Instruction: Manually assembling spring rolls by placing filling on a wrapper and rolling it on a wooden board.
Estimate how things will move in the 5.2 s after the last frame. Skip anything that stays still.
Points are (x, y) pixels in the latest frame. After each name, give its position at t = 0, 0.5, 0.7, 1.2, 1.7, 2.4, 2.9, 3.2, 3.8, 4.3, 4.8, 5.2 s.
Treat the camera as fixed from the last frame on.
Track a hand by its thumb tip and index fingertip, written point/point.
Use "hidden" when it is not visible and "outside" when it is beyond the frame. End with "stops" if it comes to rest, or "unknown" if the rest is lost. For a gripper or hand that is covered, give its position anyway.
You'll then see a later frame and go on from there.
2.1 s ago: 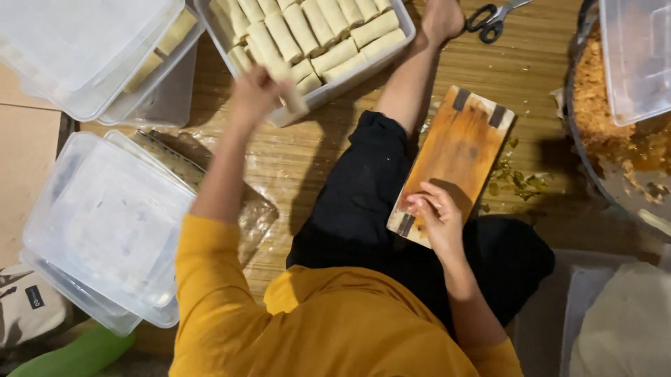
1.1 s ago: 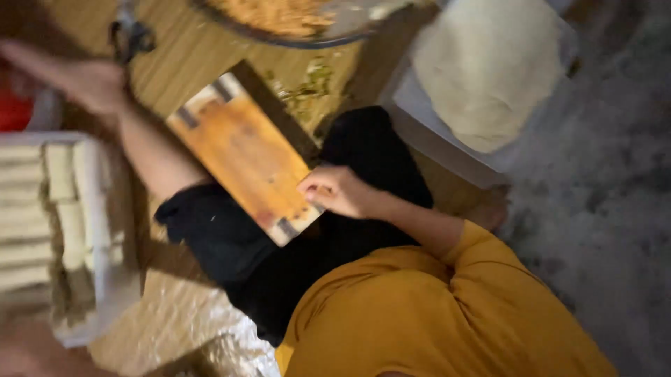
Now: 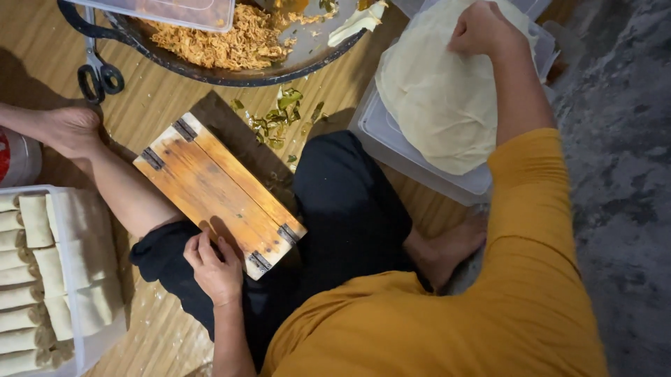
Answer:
thin spring roll wrapper: (451, 79) (451, 79) (451, 81) (450, 69) (457, 61) (480, 47) (478, 41) (476, 40) (467, 38) (494, 34) (487, 46) (484, 51)
right hand: (456, 49)/(461, 34) (444, 53)/(462, 38) (453, 55)/(461, 43) (472, 39)/(471, 31) (461, 44)/(476, 41) (500, 27)/(502, 21) (504, 24)/(500, 19) (489, 15)/(489, 19) (451, 5)/(468, 8) (523, 26)/(524, 18) (506, 10)/(513, 24) (503, 27)/outside

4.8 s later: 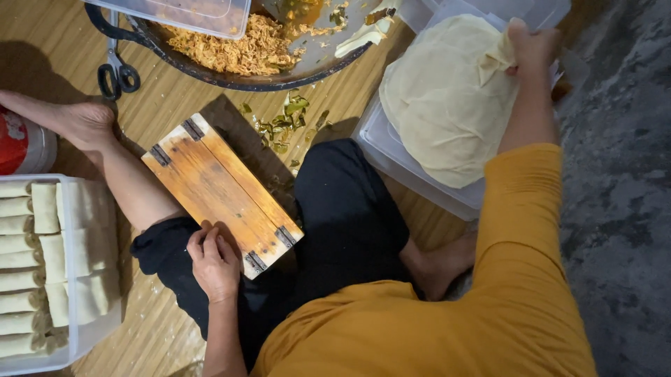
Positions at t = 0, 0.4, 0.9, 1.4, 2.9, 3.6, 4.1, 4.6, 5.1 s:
thin spring roll wrapper: (496, 58) (492, 62) (497, 66) (490, 74) (473, 108) (476, 111) (463, 120) (487, 111) (466, 116)
left hand: (220, 238)/(216, 229) (220, 238)/(216, 229) (221, 238)/(216, 230) (223, 242)/(218, 232) (234, 247)/(233, 240) (444, 135)/(440, 140) (436, 136)/(436, 144) (458, 129)/(457, 138) (458, 127)/(458, 136)
right hand: (516, 24)/(522, 37) (512, 40)/(521, 14) (527, 23)/(525, 37) (499, 95)/(505, 84) (440, 121)/(442, 121) (463, 133)/(466, 133) (481, 119)/(492, 119) (526, 85)/(521, 82) (522, 67)/(512, 70)

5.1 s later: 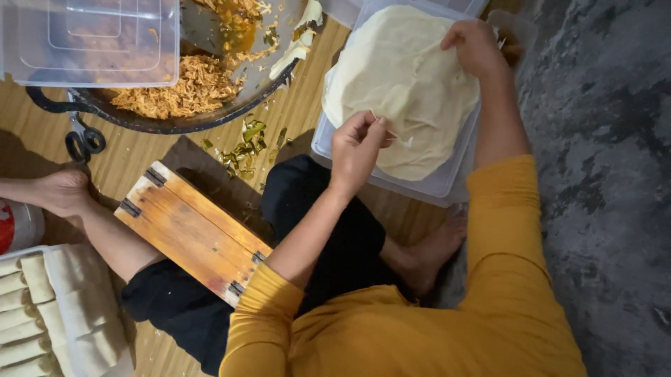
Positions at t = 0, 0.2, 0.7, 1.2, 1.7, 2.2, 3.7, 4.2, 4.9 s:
thin spring roll wrapper: (404, 105) (334, 125) (197, 192) (204, 259) (176, 280) (187, 271) (194, 232) (198, 231) (201, 227)
small torn wrapper scrap: hidden hidden hidden hidden hidden hidden hidden (219, 262) (214, 216)
left hand: (380, 122)/(384, 130) (334, 121)/(339, 126) (146, 234)/(157, 242) (136, 319)/(110, 296) (116, 351)/(118, 346) (127, 337)/(131, 332) (192, 281)/(189, 276) (217, 261)/(221, 257) (195, 268)/(195, 256)
right hand: (456, 42)/(447, 47) (456, 54)/(445, 50) (180, 232)/(155, 222) (138, 298)/(135, 294) (157, 311)/(116, 294) (163, 281)/(155, 280) (226, 271)/(216, 259) (223, 264)/(223, 258) (215, 220)/(228, 220)

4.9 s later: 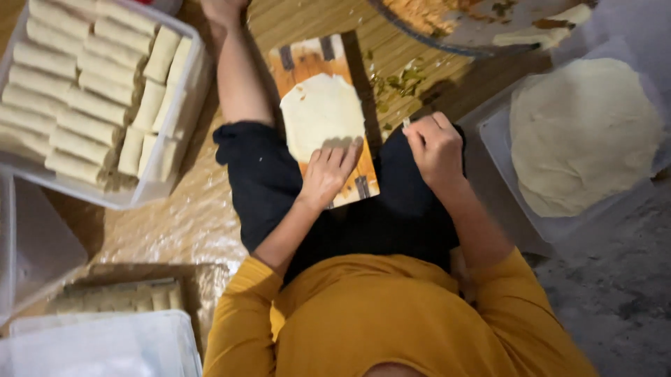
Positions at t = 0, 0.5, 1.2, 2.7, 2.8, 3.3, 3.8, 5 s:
portion of shredded orange filling: hidden hidden outside (334, 141) (336, 142) (338, 148) stops
small torn wrapper scrap: (407, 124) outside hidden hidden hidden hidden hidden hidden
left hand: (351, 153)/(359, 142) (344, 152)/(343, 137) (343, 147)/(344, 129) (326, 152)/(322, 154) (326, 155)/(319, 154) (330, 147)/(329, 143) (329, 148)/(321, 143) (324, 164)/(317, 145)
right hand: (405, 128)/(413, 138) outside outside (345, 135)/(334, 129) (346, 135)/(337, 125) (344, 139)/(336, 139) (348, 141)/(339, 136) (353, 163)/(339, 125)

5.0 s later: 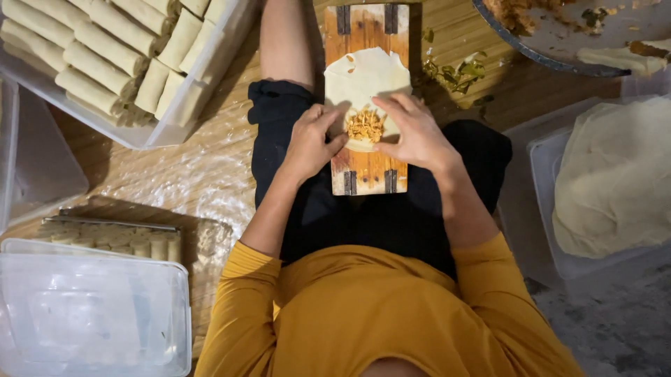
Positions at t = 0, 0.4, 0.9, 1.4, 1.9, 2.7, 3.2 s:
thin spring roll wrapper: (367, 97) (367, 97) (367, 97) (367, 97) (367, 97) (355, 91) (358, 94)
portion of shredded orange filling: (365, 126) (362, 128) (366, 127) (368, 125) (369, 131) (351, 123) (362, 127)
left hand: (346, 140)/(343, 119) (352, 141)/(352, 123) (367, 138)/(362, 121) (371, 132)/(363, 126) (373, 145)/(371, 108) (348, 147)/(352, 149) (360, 150)/(352, 129)
right hand: (376, 145)/(371, 102) (363, 138)/(362, 119) (379, 130)/(375, 118) (384, 127)/(387, 124) (561, 36)/(574, 22) (368, 138)/(365, 137) (375, 139)/(373, 138)

